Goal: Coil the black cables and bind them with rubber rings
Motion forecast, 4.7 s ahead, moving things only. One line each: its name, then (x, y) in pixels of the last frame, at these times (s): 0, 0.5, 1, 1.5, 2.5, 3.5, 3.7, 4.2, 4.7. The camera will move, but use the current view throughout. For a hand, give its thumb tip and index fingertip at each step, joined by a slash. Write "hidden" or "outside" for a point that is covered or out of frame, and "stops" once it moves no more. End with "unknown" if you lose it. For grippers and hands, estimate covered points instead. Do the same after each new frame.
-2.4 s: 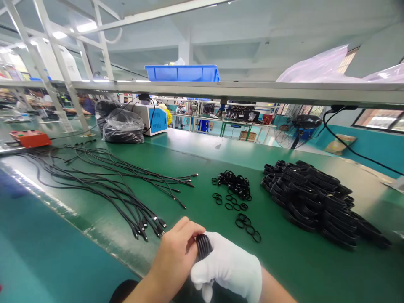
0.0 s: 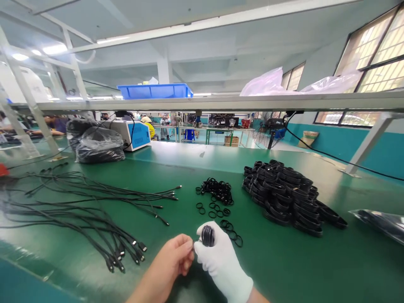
black cable: (208, 238) (198, 245) (196, 258) (201, 249) (201, 251) (192, 251) (194, 253) (189, 260) (187, 260)
black rubber ring: (193, 248) (187, 255) (193, 276) (188, 253) (193, 249) (194, 257) (194, 260) (190, 263) (188, 261)
left hand: (196, 243)/(190, 253) (182, 259)/(181, 264) (182, 280)/(197, 247) (183, 244)/(187, 256) (195, 247)/(189, 241) (195, 248)/(187, 255) (196, 250)/(189, 256) (179, 253)/(192, 244) (177, 244)/(187, 241)
right hand: (198, 243)/(199, 234) (195, 255)/(197, 247) (182, 286)/(191, 231) (193, 279)/(186, 256) (198, 274)/(187, 242) (182, 268)/(183, 251) (185, 271)/(188, 254) (184, 294)/(177, 255) (185, 254)/(175, 251)

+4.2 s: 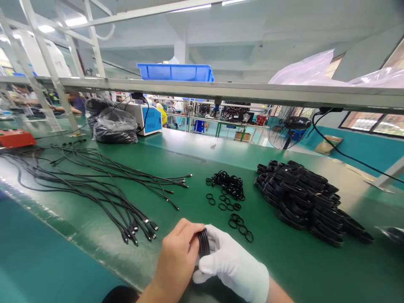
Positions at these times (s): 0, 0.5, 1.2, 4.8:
left hand: (193, 236)/(206, 230) (191, 228)/(201, 227) (199, 242)/(197, 249) (150, 181)/(149, 177)
right hand: (200, 275)/(191, 238) (203, 239)/(190, 234) (201, 261)/(193, 239) unknown

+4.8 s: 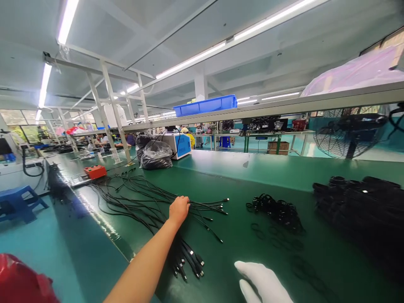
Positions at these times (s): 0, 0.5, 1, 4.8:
black cable: (183, 208) (203, 232) (256, 294) (287, 283)

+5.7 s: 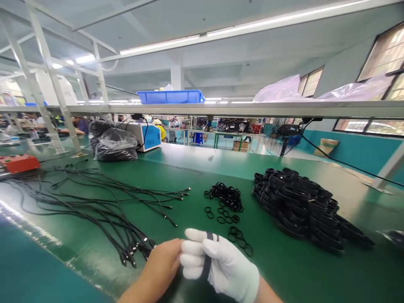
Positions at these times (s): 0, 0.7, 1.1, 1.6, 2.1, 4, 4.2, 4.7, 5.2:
black cable: (208, 259) (202, 268) (200, 266) (207, 274) (215, 264) (196, 279) (198, 277) (203, 265) (197, 272)
left hand: (186, 249)/(190, 260) (195, 273)/(190, 264) (192, 248)/(192, 250) (201, 261)/(197, 256) (212, 269)/(207, 260) (193, 258)/(209, 266) (192, 257)/(208, 264) (198, 253)/(198, 247) (187, 260)/(198, 257)
right hand: (213, 241)/(203, 240) (194, 259)/(187, 264) (191, 270)/(179, 277) (204, 280)/(186, 293) (216, 299)/(204, 302) outside/(177, 254) outside/(180, 259) (189, 280)/(185, 279) (184, 297)/(183, 294)

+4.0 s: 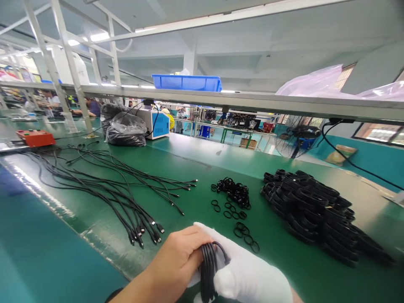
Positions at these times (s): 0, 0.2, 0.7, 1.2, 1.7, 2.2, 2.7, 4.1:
black cable: (209, 269) (210, 268) (214, 256) (208, 262) (203, 264) (212, 250) (212, 262) (222, 254)
left hand: (204, 248)/(222, 258) (202, 247)/(220, 257) (208, 244)/(208, 238) (197, 249)/(208, 248) (193, 246)/(204, 249) (210, 273)/(216, 263) (195, 244)/(201, 238) (215, 277)/(217, 279)
right hand: (218, 300)/(188, 242) outside/(191, 248) (201, 270)/(195, 267) (196, 285)/(193, 281) (190, 288)/(191, 287) (200, 248)/(196, 247) (199, 276)/(192, 274) (212, 255)/(211, 260)

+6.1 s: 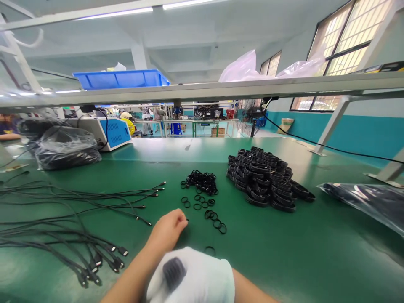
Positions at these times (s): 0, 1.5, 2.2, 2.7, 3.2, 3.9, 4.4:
black cable: hidden (177, 259) (180, 248) (185, 252) (183, 254) (172, 245) (171, 252)
black rubber ring: (187, 220) (174, 278) (169, 249) (173, 258) (183, 257) (173, 252) (172, 258)
left hand: (187, 223)/(185, 228) (159, 286)/(177, 247) (164, 255)/(170, 264) (167, 263)/(171, 260) (164, 245)/(169, 232) (170, 227)/(169, 235) (169, 246)/(166, 255)

